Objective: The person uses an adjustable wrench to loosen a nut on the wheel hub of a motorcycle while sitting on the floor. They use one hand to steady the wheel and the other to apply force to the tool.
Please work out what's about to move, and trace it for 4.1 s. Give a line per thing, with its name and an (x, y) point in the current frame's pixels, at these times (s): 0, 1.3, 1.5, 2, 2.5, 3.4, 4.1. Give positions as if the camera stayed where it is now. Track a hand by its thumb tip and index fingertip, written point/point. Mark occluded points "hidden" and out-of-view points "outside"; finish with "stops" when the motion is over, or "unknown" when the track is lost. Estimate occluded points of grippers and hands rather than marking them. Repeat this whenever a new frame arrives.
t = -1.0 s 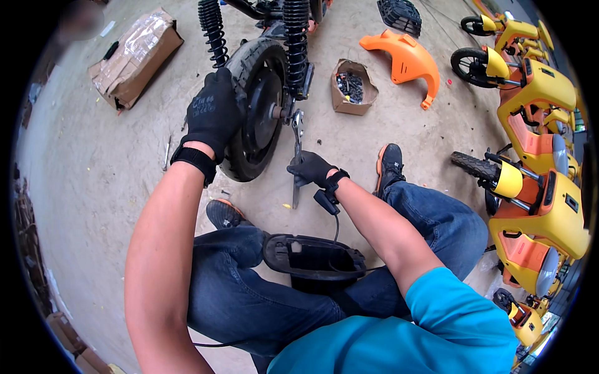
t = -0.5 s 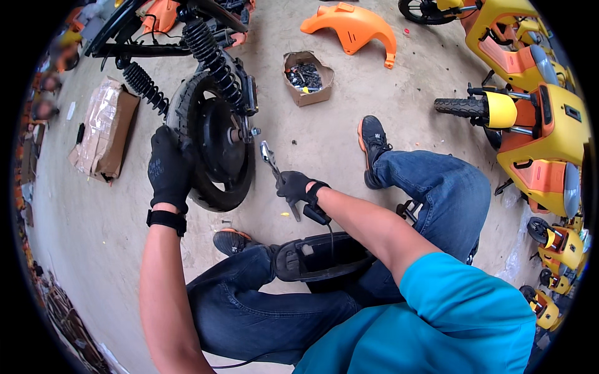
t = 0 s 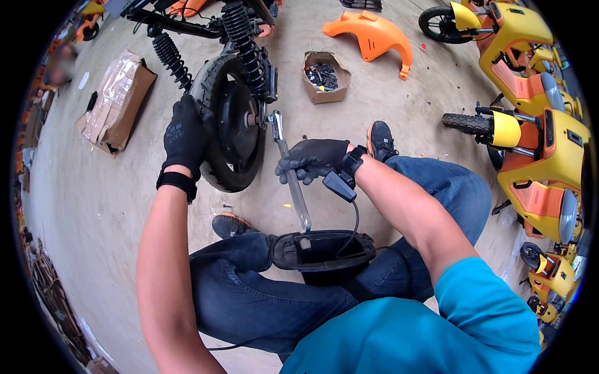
silver adjustable wrench: (290, 170) (292, 157) (296, 149) (295, 176) (321, 144) (302, 110) (306, 158)
right hand: (283, 160)/(281, 173) (289, 171)/(292, 169) (294, 164)/(296, 160) (293, 181)/(295, 186) (307, 135)/(303, 149) (289, 107)/(289, 119) (307, 174)/(308, 171)

